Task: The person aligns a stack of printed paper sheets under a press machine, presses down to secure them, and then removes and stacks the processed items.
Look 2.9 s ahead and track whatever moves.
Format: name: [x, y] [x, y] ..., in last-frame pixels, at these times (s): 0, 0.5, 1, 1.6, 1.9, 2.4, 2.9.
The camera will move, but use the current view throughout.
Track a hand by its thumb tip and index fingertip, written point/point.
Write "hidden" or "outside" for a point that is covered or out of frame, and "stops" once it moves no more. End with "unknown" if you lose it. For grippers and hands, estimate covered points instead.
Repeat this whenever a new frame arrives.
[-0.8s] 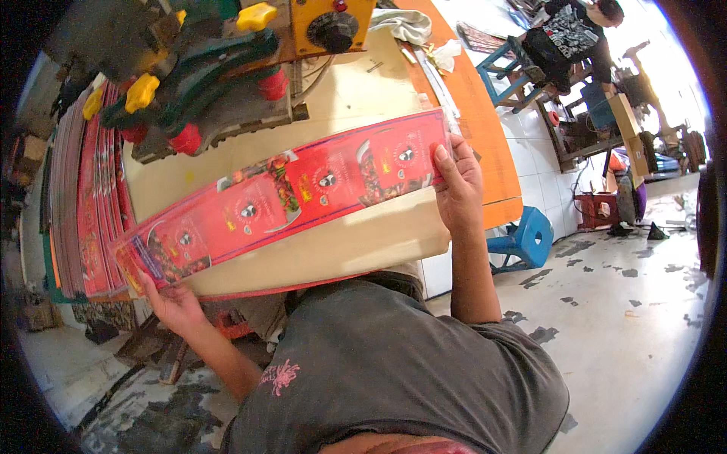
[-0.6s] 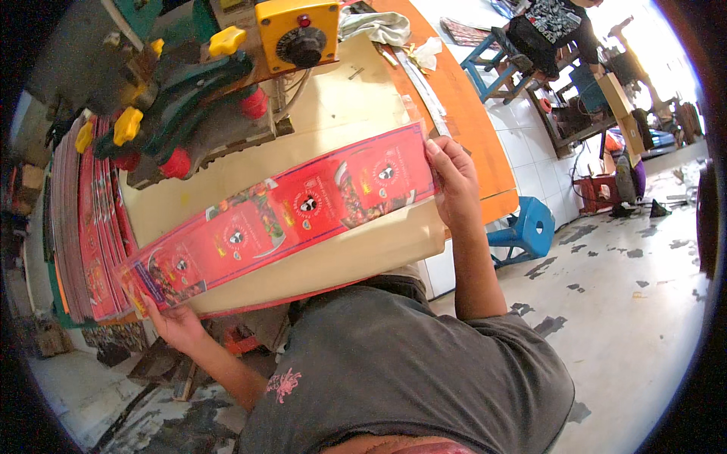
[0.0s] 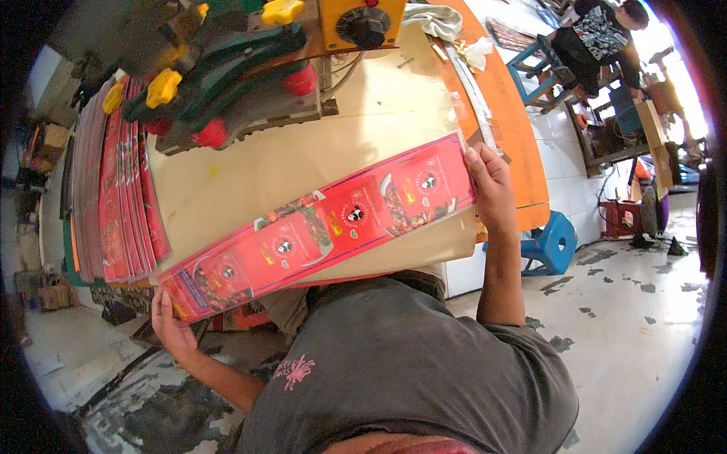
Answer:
long red printed sheet in clear plastic sleeve: [324, 228] [310, 256] [311, 266] [314, 259] [308, 264] [317, 265] [320, 269]
left hand: [162, 295]/[162, 281] [190, 260]/[186, 246] [323, 201]/[321, 205] [320, 192]/[321, 198] [315, 196]/[319, 201] [330, 198]/[328, 204] [345, 194]/[343, 204]
right hand: [471, 151]/[468, 169] [417, 163]/[421, 180] [405, 180]/[393, 182] [389, 197]/[374, 151] [383, 205]/[368, 158] [384, 205]/[372, 161] unknown

